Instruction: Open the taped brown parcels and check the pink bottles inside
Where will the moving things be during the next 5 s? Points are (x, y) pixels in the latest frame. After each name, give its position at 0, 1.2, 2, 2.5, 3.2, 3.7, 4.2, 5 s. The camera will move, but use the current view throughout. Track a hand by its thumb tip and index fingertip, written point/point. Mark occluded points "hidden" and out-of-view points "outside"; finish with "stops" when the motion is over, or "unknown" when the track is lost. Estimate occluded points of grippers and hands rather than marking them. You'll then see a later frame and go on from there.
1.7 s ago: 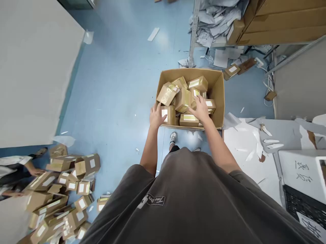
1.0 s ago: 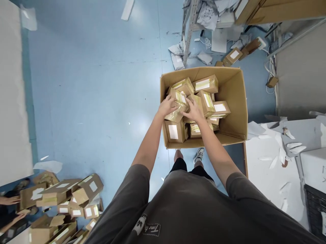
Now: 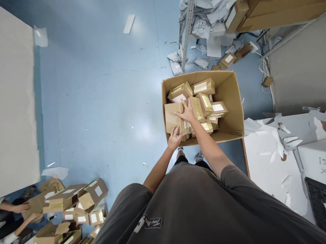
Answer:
taped brown cardboard parcel: (177, 117) (266, 143) (285, 180) (285, 185) (288, 181) (298, 184) (300, 185) (310, 192)
left hand: (182, 135)/(184, 133) (239, 152)/(247, 140) (267, 183)/(278, 169) (259, 175)/(279, 179) (273, 169)/(286, 176) (266, 183)/(284, 181) (273, 181)/(286, 181) (301, 182)/(311, 175)
right hand: (174, 114)/(181, 99) (267, 136)/(290, 130) (289, 172)/(294, 178) (292, 184)/(289, 195) (270, 184)/(287, 182) (279, 183)/(286, 186) (276, 189)/(286, 185) (308, 193)/(317, 195)

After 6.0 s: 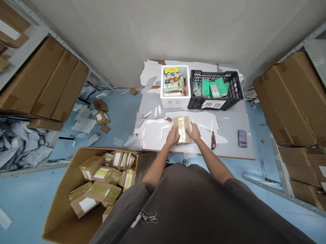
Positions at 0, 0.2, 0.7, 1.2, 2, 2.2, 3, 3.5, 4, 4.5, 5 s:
taped brown cardboard parcel: (182, 129) (182, 129) (179, 126) (178, 126) (176, 124) (176, 124) (180, 127) stops
red and black utility knife: (213, 140) (213, 140) (213, 140) (213, 140) (213, 141) (214, 142) (209, 128) (205, 132) (201, 135) (197, 139) (196, 127)
left hand: (180, 136)/(177, 126) (179, 147)/(178, 137) (173, 119)/(172, 115) (177, 137)/(175, 128) (173, 133)/(171, 117) (174, 132)/(170, 115) (180, 136)/(173, 121) (182, 136)/(175, 121) (180, 136)/(173, 121) (178, 137)/(172, 121) (181, 140)/(185, 130)
right hand: (187, 129)/(191, 122) (186, 145)/(186, 136) (184, 118)/(184, 114) (184, 137)/(183, 130) (200, 130)/(202, 122) (212, 134)/(213, 129) (206, 121)/(206, 124) (174, 121)/(178, 120) unknown

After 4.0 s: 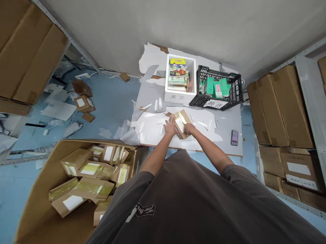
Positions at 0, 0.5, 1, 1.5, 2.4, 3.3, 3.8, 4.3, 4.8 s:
taped brown cardboard parcel: (182, 124) (183, 124) (182, 125) (179, 129) (179, 130) (179, 130) (179, 131) (179, 128) (179, 127)
red and black utility knife: (203, 134) (199, 138) (200, 125) (201, 127) (207, 144) (202, 137) (203, 135) (198, 139) (193, 124)
left hand: (182, 133)/(175, 117) (180, 134)/(175, 117) (183, 137)/(187, 128) (182, 140)/(184, 131) (184, 141)/(185, 129) (185, 131)/(185, 124) (184, 133)/(185, 125) (182, 128)/(181, 121) (176, 134)/(178, 127)

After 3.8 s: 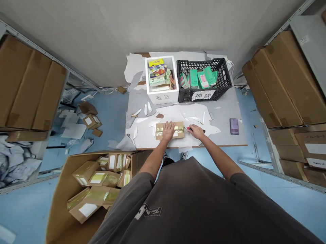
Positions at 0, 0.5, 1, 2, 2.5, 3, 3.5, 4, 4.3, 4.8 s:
red and black utility knife: (193, 130) (189, 135) (181, 120) (188, 133) (189, 134) (190, 137) (187, 134) stops
left hand: (175, 131)/(175, 123) (171, 126)/(170, 120) (166, 134)/(168, 126) (176, 140)/(172, 129) (176, 141)/(171, 128) (175, 141)/(173, 129) (175, 141)/(172, 129) (174, 141)/(173, 130) stops
right hand: (188, 130)/(189, 129) (181, 130)/(187, 130) (174, 118)/(180, 118) (181, 133)/(185, 133) (181, 134)/(186, 134) stops

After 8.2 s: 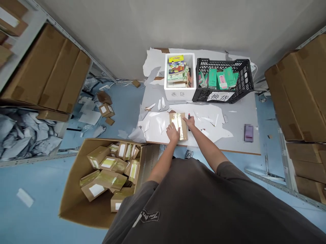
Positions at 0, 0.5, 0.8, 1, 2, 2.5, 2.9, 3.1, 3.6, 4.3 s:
red and black utility knife: (189, 120) (192, 130) (190, 132) (194, 129) (190, 134) (190, 129) (178, 117) (181, 119) (187, 125) (198, 135)
left hand: (178, 127)/(172, 123) (178, 130)/(168, 121) (179, 133)/(172, 124) (176, 129)/(175, 125) (172, 130)/(174, 131) (175, 130)/(173, 115) stops
right hand: (182, 117)/(188, 118) (186, 127)/(190, 128) (188, 130)/(185, 126) (189, 127)/(186, 122) (188, 134)/(183, 127) (186, 126)/(187, 126) (176, 117)/(177, 118) (176, 117)/(177, 117) (174, 124)/(177, 120) (192, 134)/(195, 137)

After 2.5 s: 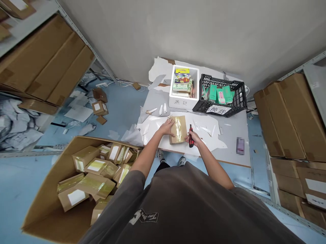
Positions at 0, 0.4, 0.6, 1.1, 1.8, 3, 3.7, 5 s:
red and black utility knife: (191, 137) (180, 124) (182, 126) (188, 133) (197, 144) (198, 145) (200, 146) (198, 144)
left hand: (176, 136)/(175, 122) (180, 138)/(175, 123) (182, 137)/(175, 124) (181, 137)/(174, 123) (180, 138)/(173, 124) (180, 145)/(184, 137) (181, 146)/(183, 139) (186, 140)/(184, 128)
right hand: (187, 133)/(188, 134) (178, 124)/(178, 125) (177, 124)/(178, 124) (175, 130)/(177, 127) (192, 142)/(194, 145) (192, 140)/(193, 143) (192, 142)/(194, 146) (197, 141)/(195, 145)

